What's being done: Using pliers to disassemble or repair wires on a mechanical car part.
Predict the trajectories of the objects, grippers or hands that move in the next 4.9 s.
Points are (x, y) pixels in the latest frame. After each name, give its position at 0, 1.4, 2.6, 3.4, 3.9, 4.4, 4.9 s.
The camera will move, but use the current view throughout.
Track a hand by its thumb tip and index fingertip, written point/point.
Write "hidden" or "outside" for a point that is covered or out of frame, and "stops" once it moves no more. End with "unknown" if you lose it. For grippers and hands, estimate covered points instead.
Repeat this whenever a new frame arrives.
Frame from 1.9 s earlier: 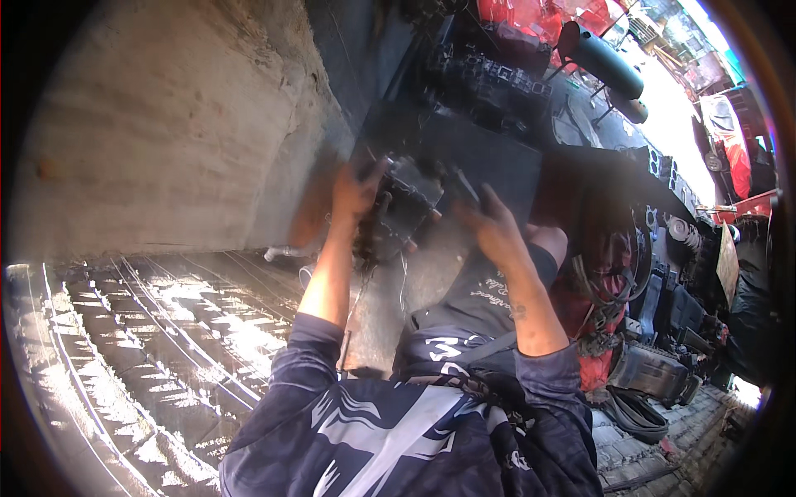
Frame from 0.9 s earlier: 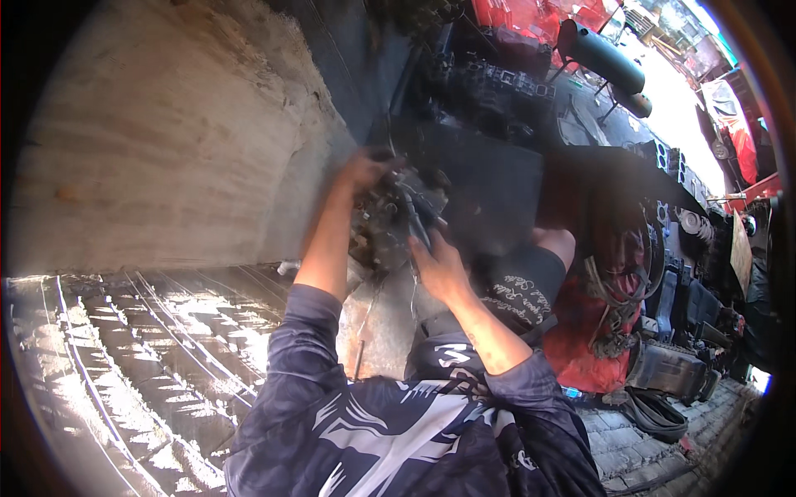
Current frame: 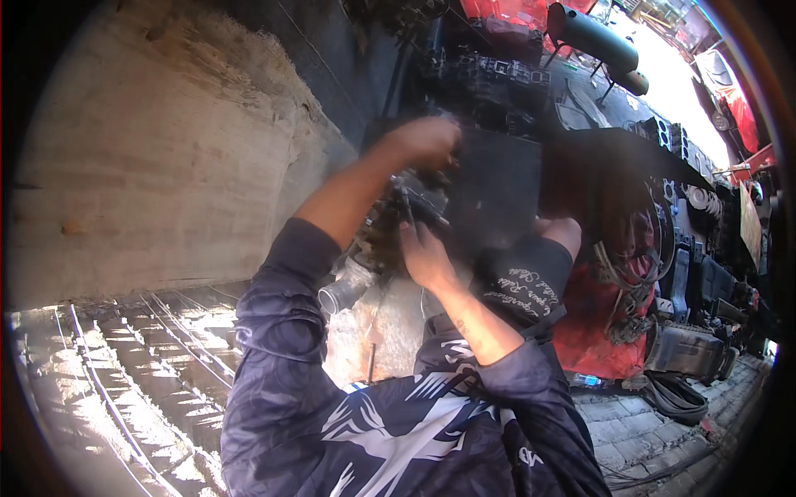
blue-handled pliers: (409, 214) (425, 243) (431, 257) (416, 228) (411, 227) (411, 226) (416, 222)
thin metal wire: (435, 114) (413, 134) (366, 94) (378, 107) (378, 109) stops
left hand: (451, 169)/(452, 155) (441, 171)/(439, 168) (379, 130)/(384, 148) (388, 120)/(392, 142) unknown
right hand: (405, 227)/(408, 237) (430, 260)/(434, 271) (435, 274)/(435, 270) (429, 252)/(400, 236) (426, 250)/(398, 235) (419, 247)/(407, 240) (429, 255)/(430, 253)

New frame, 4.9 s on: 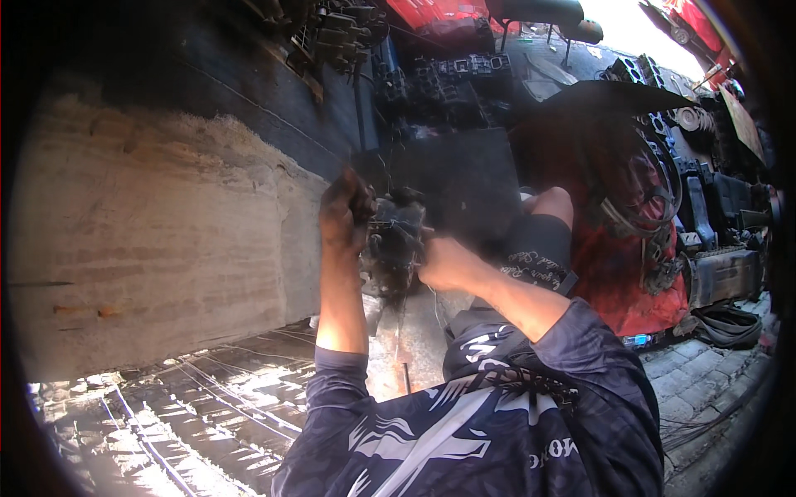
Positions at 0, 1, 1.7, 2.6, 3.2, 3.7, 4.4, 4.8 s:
blue-handled pliers: (408, 240) (420, 256) (416, 265) (411, 262) (416, 250) (435, 241) (411, 238) (410, 236)
thin metal wire: (333, 157) (362, 224) (356, 239) (358, 245) (371, 234) (311, 160) (317, 146) (319, 145)
left hand: (347, 171)/(350, 194) (301, 193)/(321, 210) (288, 221)/(312, 234) (295, 226)/(319, 237) (322, 218)/(345, 225) (316, 163)/(332, 174) (326, 153)/(339, 161) (327, 152)/(339, 160)
right hand: (428, 267)/(431, 265) (446, 272)/(408, 264) (442, 284)/(414, 276) (433, 280)/(416, 277) (435, 267)/(423, 271) (453, 280)/(448, 246) (420, 286)/(427, 242) (414, 283)/(425, 245)

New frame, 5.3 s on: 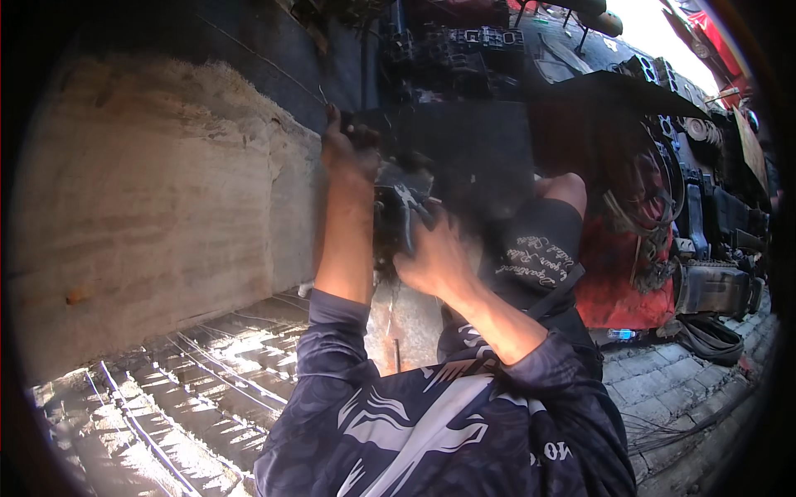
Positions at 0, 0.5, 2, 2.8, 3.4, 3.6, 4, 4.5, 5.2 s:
blue-handled pliers: (410, 206) (409, 207) (425, 232) (420, 210) stops
thin metal wire: (321, 101) (322, 101) (330, 105) (333, 105) stops
left hand: (330, 110)/(341, 119) (329, 107)/(342, 118) (336, 98)/(348, 113) (339, 96)/(354, 111) stops
right hand: (406, 258)/(418, 212) (406, 250)/(409, 233) (436, 266)/(436, 258) (422, 253)/(434, 220) (422, 255)/(431, 230) (424, 250)/(431, 230) (425, 243)/(428, 226) (428, 249)/(430, 216) (423, 246)/(431, 227)

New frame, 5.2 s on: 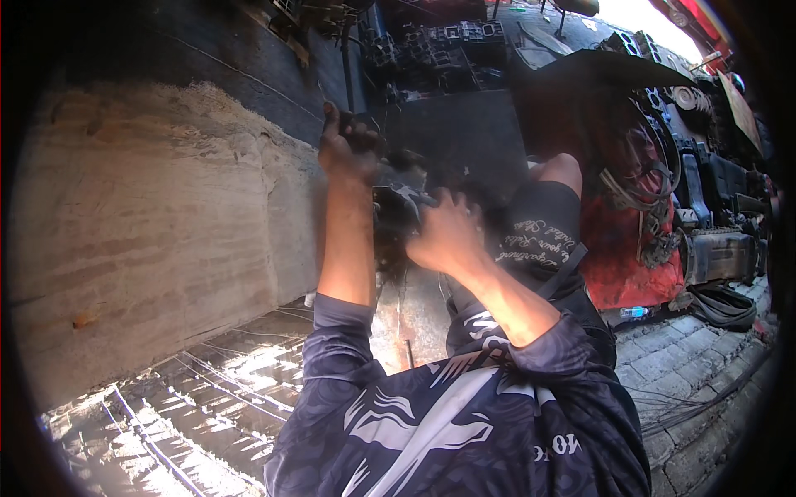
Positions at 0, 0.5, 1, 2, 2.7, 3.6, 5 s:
blue-handled pliers: (414, 203) (413, 203) (413, 204) (413, 204) (417, 207) (413, 207) (454, 212)
thin metal wire: (320, 118) (315, 116) (311, 115) (309, 112) (308, 111) (304, 109) (306, 140)
left hand: (326, 104)/(343, 119) (321, 108)/(337, 121) (316, 114)/(330, 128) (315, 115)/(332, 131) (313, 116)/(330, 130) (308, 119)/(327, 130) (316, 148)/(329, 163)
right hand: (423, 242)/(430, 223) (423, 242)/(432, 222) (424, 248)/(430, 204) (423, 249)/(427, 218) (429, 255)/(433, 214) (429, 252)/(431, 223) (466, 236)/(458, 226)

